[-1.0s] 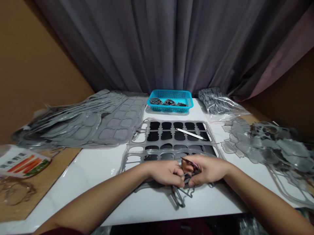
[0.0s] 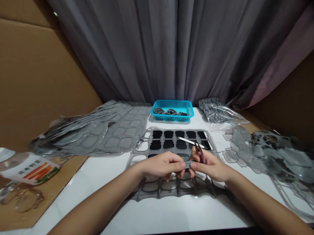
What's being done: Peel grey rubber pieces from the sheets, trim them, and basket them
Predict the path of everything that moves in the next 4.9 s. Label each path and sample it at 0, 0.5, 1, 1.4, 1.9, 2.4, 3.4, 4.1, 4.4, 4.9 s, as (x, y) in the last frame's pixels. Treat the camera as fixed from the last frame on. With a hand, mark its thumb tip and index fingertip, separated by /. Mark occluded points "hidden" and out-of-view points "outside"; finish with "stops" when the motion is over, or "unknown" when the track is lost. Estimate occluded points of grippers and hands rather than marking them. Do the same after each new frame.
purple-handled thread snips: (200, 153) (197, 124) (202, 131) (204, 131) (207, 133) (205, 146) (202, 152) (202, 151) (204, 149) (203, 153)
bunch of grey rubber rings: (187, 166) (181, 144) (184, 147) (183, 151) (185, 151) (187, 149) (187, 152) (187, 151) (187, 150) (187, 156)
left hand: (188, 165)/(181, 178) (179, 144)/(176, 154) (184, 144)/(179, 158) (186, 164)/(186, 162) (180, 154)/(179, 165) (180, 156)/(186, 163) (183, 163)/(193, 168) (181, 161)/(192, 163) (179, 161)/(191, 161) (180, 169)/(190, 173)
right hand: (192, 165)/(199, 162) (187, 137)/(193, 135) (191, 144)/(198, 144) (191, 144)/(200, 143) (196, 146)/(202, 147) (212, 139)/(213, 154) (204, 140)/(214, 158) (205, 139)/(213, 158) (208, 138)/(218, 157) (206, 141)/(216, 158)

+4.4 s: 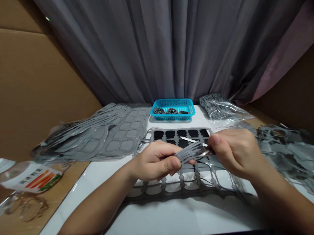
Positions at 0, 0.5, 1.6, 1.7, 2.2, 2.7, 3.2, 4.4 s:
purple-handled thread snips: (208, 151) (207, 155) (209, 158) (209, 158) (207, 158) (203, 159) (201, 159) (202, 156)
bunch of grey rubber rings: (189, 153) (190, 160) (191, 162) (191, 162) (191, 160) (189, 161) (188, 162) (189, 158)
left hand: (181, 165)/(194, 164) (182, 175)/(194, 178) (182, 180)/(193, 180) (183, 180)/(194, 180) (185, 177)/(197, 176) (185, 179)/(194, 180) (185, 180)/(194, 180) (185, 170)/(194, 171)
right hand: (212, 139)/(224, 159) (210, 142)/(222, 160) (213, 143)/(223, 163) (212, 143)/(224, 162) (208, 147)/(221, 166) (204, 147)/(216, 165) (203, 146)/(216, 165) (203, 142)/(217, 160)

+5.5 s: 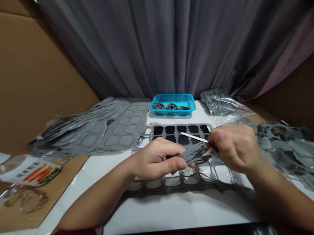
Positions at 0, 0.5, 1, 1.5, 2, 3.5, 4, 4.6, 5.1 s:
purple-handled thread snips: (210, 149) (221, 113) (216, 128) (214, 139) (221, 135) (211, 132) (216, 133) (231, 125) (219, 128)
bunch of grey rubber rings: (192, 154) (191, 142) (192, 152) (194, 159) (192, 160) (192, 157) (194, 161) (200, 155) (189, 152)
left hand: (189, 166)/(194, 170) (187, 146)/(185, 154) (186, 154)/(181, 167) (194, 162)/(165, 166) (190, 171)/(171, 178) (190, 174)/(177, 177) (188, 184)/(179, 188) (190, 159)/(187, 173) (182, 153)/(179, 165)
right hand: (214, 135)/(219, 154) (203, 119)/(215, 121) (204, 153)/(214, 145) (200, 168)/(213, 154) (206, 162)/(220, 152) (204, 163)/(209, 147) (213, 169)/(215, 150) (215, 157)/(227, 146) (198, 147)/(214, 141)

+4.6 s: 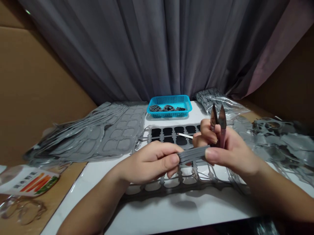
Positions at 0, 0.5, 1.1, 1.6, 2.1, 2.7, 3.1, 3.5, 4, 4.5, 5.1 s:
purple-handled thread snips: (219, 125) (209, 128) (203, 134) (195, 135) (201, 133) (190, 156) stops
bunch of grey rubber rings: (192, 155) (182, 153) (182, 157) (182, 161) (182, 165) (181, 167) (183, 167) stops
left hand: (183, 159)/(181, 173) (175, 154)/(174, 166) (177, 167)/(181, 170) (179, 162)/(178, 173) (176, 158)/(170, 175) (173, 163)/(165, 175) (173, 165)/(164, 177) (173, 165)/(165, 177) (174, 165)/(165, 177) (173, 163)/(166, 175) (174, 163)/(167, 174)
right hand: (205, 157)/(217, 145) (190, 147)/(206, 141) (184, 163)/(202, 144) (183, 161)/(195, 144) (195, 149)/(200, 143) (191, 147)/(207, 160) (189, 148)/(203, 158) (188, 150)/(206, 162) (188, 149)/(206, 160) (191, 148)/(208, 161) (189, 149)/(209, 162)

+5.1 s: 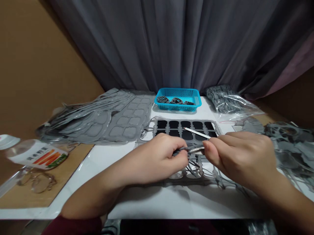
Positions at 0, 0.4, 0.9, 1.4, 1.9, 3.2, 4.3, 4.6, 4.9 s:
purple-handled thread snips: (202, 150) (201, 150) (221, 141) (214, 112) (205, 131) (222, 138) (219, 149) (218, 148) (216, 149)
bunch of grey rubber rings: (193, 158) (192, 159) (192, 156) (196, 156) (197, 159) (202, 162) (208, 149) stops
left hand: (184, 155)/(176, 165) (185, 153)/(175, 164) (184, 152)/(175, 162) (189, 149)/(178, 158) (192, 152)/(188, 166) (201, 167)/(207, 188) (203, 151)/(199, 165) (203, 150)/(192, 163) (202, 148)/(194, 162)
right hand: (203, 143)/(222, 158) (202, 143)/(221, 157) (227, 134)/(233, 151) (203, 118)/(209, 123) (198, 150)/(205, 147) (208, 163)/(220, 156) (231, 136)/(225, 153) (229, 136)/(223, 152) (224, 134)/(220, 150)

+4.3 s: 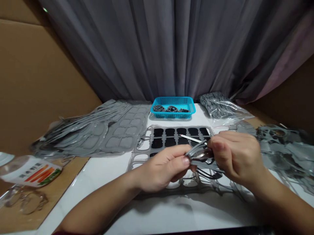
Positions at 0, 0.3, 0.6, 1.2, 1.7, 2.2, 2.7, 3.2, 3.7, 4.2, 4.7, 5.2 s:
purple-handled thread snips: (208, 155) (206, 154) (205, 155) (208, 151) (211, 151) (196, 137) (193, 146) (203, 139) (195, 139) (199, 134) (209, 136) (201, 145)
bunch of grey rubber rings: (197, 156) (196, 157) (196, 157) (195, 154) (195, 148) (188, 146) (175, 128) (183, 138) (183, 150) (184, 153) (191, 157) (185, 163)
left hand: (192, 158)/(191, 172) (192, 158)/(185, 171) (192, 155)/(186, 169) (189, 153)/(182, 167) (190, 155)/(192, 166) (188, 145)/(182, 156) (187, 143)/(174, 137) (187, 148)/(174, 144) (189, 162)/(180, 160) (193, 182)/(186, 165) (192, 157)/(189, 167) (190, 187)/(190, 177)
right hand: (214, 143)/(214, 158) (213, 143)/(212, 158) (210, 141)/(210, 156) (214, 140)/(214, 155) (215, 141)/(215, 157) (203, 140)/(195, 144) (184, 160)/(200, 146) (195, 151)/(208, 137) (188, 154)/(195, 147) (193, 153)/(200, 145) (196, 153)/(205, 145) (190, 160)/(203, 155)

